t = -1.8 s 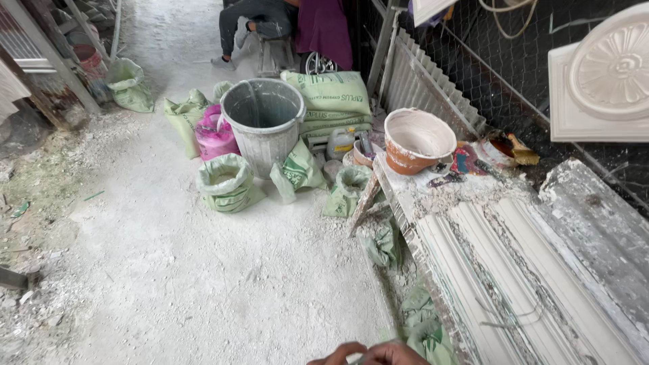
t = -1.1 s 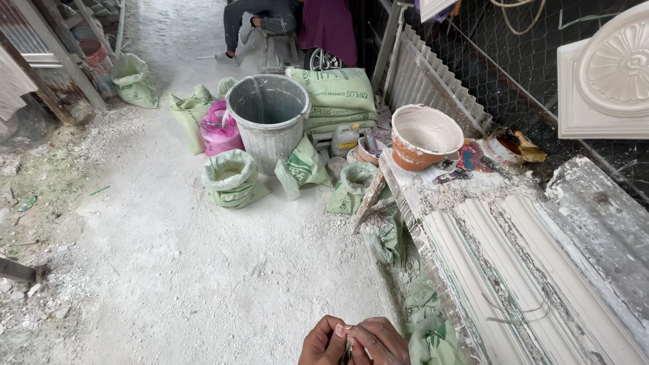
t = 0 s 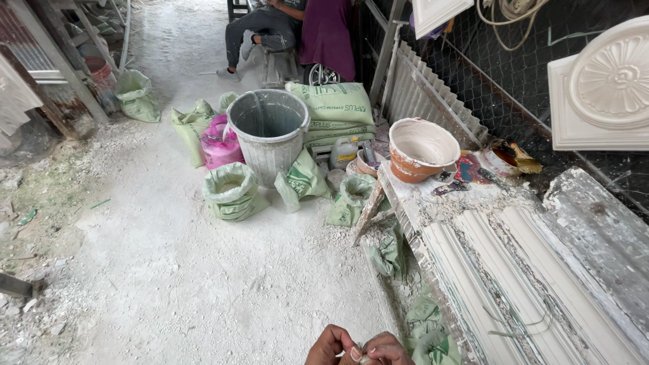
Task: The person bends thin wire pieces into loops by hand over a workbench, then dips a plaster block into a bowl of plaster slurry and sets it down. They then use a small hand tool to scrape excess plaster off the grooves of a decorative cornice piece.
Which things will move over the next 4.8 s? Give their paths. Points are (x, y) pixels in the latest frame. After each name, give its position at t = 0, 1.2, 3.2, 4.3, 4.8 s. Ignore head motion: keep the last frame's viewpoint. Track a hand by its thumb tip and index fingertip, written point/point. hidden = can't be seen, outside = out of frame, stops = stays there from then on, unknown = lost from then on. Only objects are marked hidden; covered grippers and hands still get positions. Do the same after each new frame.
thin grey-green wire piece: (363, 357) (351, 350) hidden (373, 346) (382, 361)
left hand: (360, 343)/(354, 345) (354, 340)/(354, 344) (358, 350)/(363, 350) (370, 358)/(375, 360) outside
right hand: (359, 352)/(370, 344) (352, 336)/(352, 332) (357, 328)/(354, 327) (392, 337)/(392, 339) (398, 346)/(400, 341)

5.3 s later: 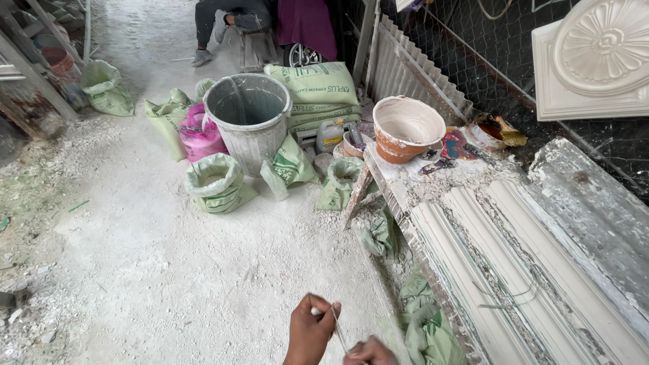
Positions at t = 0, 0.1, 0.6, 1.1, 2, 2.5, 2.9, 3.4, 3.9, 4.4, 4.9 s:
thin grey-green wire piece: (339, 330) (340, 332) (385, 353) outside outside stops
thin grey-green wire piece: (516, 304) (516, 304) (516, 304) (516, 304) (516, 304) (523, 313) outside outside outside outside outside
left hand: (343, 312)/(333, 316) (335, 304)/(330, 302) outside (403, 332)/(400, 322) (524, 335)/(512, 330) (486, 317)/(491, 309) outside outside outside outside outside
right hand: (354, 344)/(363, 347) (347, 349)/(358, 348) (397, 340)/(399, 336) outside outside outside outside outside outside outside outside

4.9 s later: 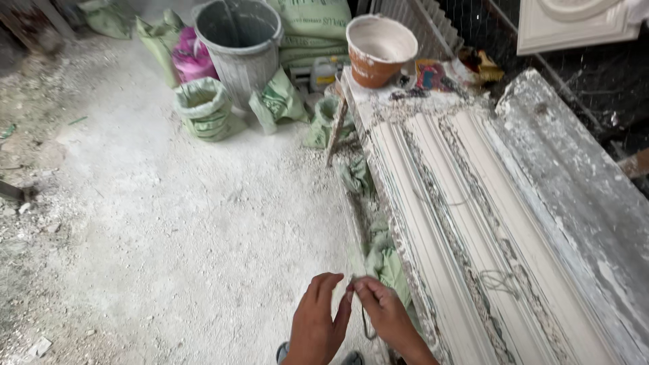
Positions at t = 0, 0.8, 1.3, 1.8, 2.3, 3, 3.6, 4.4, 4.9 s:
thin grey-green wire piece: (364, 316) (372, 270) (360, 278) (352, 294) (369, 316) (356, 300) (365, 298) (356, 290) (361, 287)
left hand: (349, 297)/(344, 280) (351, 285)/(353, 285) (361, 296)/(352, 302) (369, 316)/(371, 306) (365, 317)/(365, 305) (347, 286)/(350, 293) (355, 293)/(358, 292) (347, 288)/(350, 289) (354, 288)/(355, 292)
right hand: (360, 285)/(350, 288) (353, 289)/(342, 275) (352, 282)/(344, 283) (365, 307)/(366, 314) (370, 320)/(373, 327) (355, 295)/(359, 287) (361, 293)/(369, 293) (359, 293)/(354, 283) (363, 290)/(361, 286)

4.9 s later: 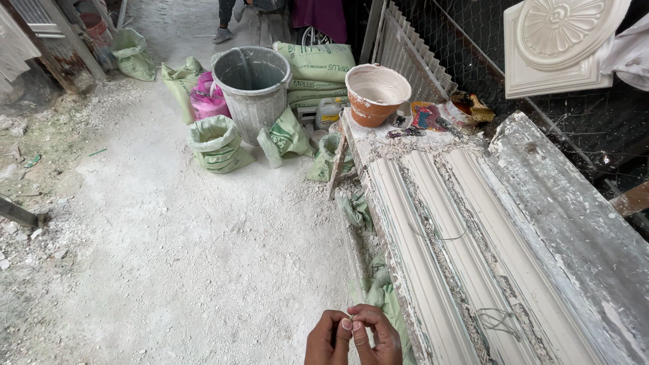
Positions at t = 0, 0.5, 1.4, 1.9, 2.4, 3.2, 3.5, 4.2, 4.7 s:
thin grey-green wire piece: (351, 318) (359, 325) (352, 335) (353, 338) (367, 344) (368, 338) outside (369, 358) (341, 337)
left hand: (347, 321)/(348, 326) (355, 328)/(356, 325) (341, 334)/(342, 347) (343, 348)/(349, 353) (341, 351)/(353, 352) (346, 341)/(357, 341) outside (353, 360)/outside (344, 313)/(339, 320)
right hand: (356, 324)/(355, 320) (365, 323)/(363, 319) (364, 333)/(357, 338) (370, 333)/(363, 335) (404, 330)/(393, 323) (404, 340)/(405, 343) (387, 347)/(388, 349) (388, 329)/(390, 334) (365, 353)/(370, 355)

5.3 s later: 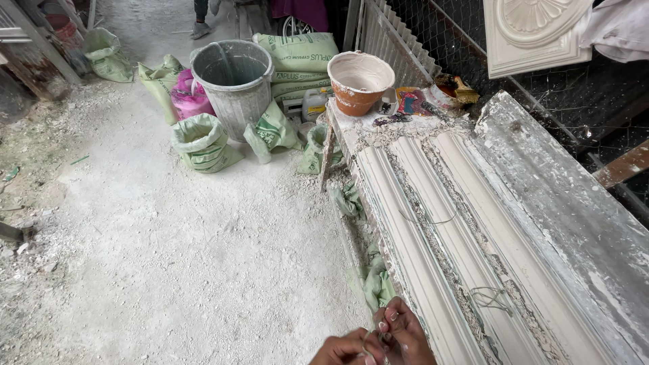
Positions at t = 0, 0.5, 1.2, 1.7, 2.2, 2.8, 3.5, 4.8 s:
thin grey-green wire piece: (377, 343) (358, 324) (340, 314) (351, 327) (314, 305) (383, 331) (482, 300) hidden
thin grey-green wire piece: (438, 222) (438, 222) (438, 222) (438, 222) (438, 222) (438, 222) (438, 222) (441, 259)
left hand: (367, 351)/(374, 352) (332, 327)/(342, 331) (316, 301)/(328, 305) (347, 344)/(338, 348) (309, 267)/(301, 264) (376, 345)/(371, 349) (452, 326)/(449, 331) (404, 279)/(415, 281)
right hand: (388, 316)/(388, 319) (381, 313)/(382, 319) (364, 320)/(367, 324) (370, 303)/(373, 308) (333, 329)/(341, 332) (412, 333)/(410, 335) (503, 348)/(496, 345) (466, 276)/(453, 272)

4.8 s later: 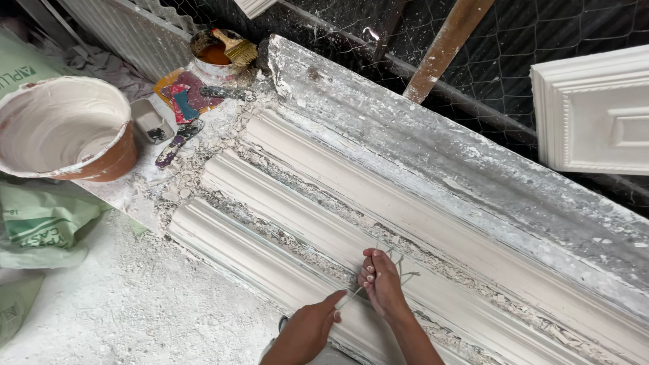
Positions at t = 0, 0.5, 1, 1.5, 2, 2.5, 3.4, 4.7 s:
thin grey-green wire piece: (354, 293) (356, 277) (357, 266) (343, 259) (334, 260) (339, 264) (357, 268) (363, 243)
left hand: (335, 316)/(344, 303) (347, 262)/(353, 270) (353, 270)/(355, 280) (348, 256)/(348, 251) (318, 244)/(321, 246) (316, 245)/(319, 252) (339, 270)/(350, 261) (363, 291)/(366, 280)
right hand: (376, 251)/(365, 254) (370, 232)/(356, 239) (355, 246)/(342, 251) (346, 262)/(347, 270) (347, 266)/(345, 266) (353, 267)/(351, 269) (364, 272)/(358, 272) (362, 269)/(350, 269)

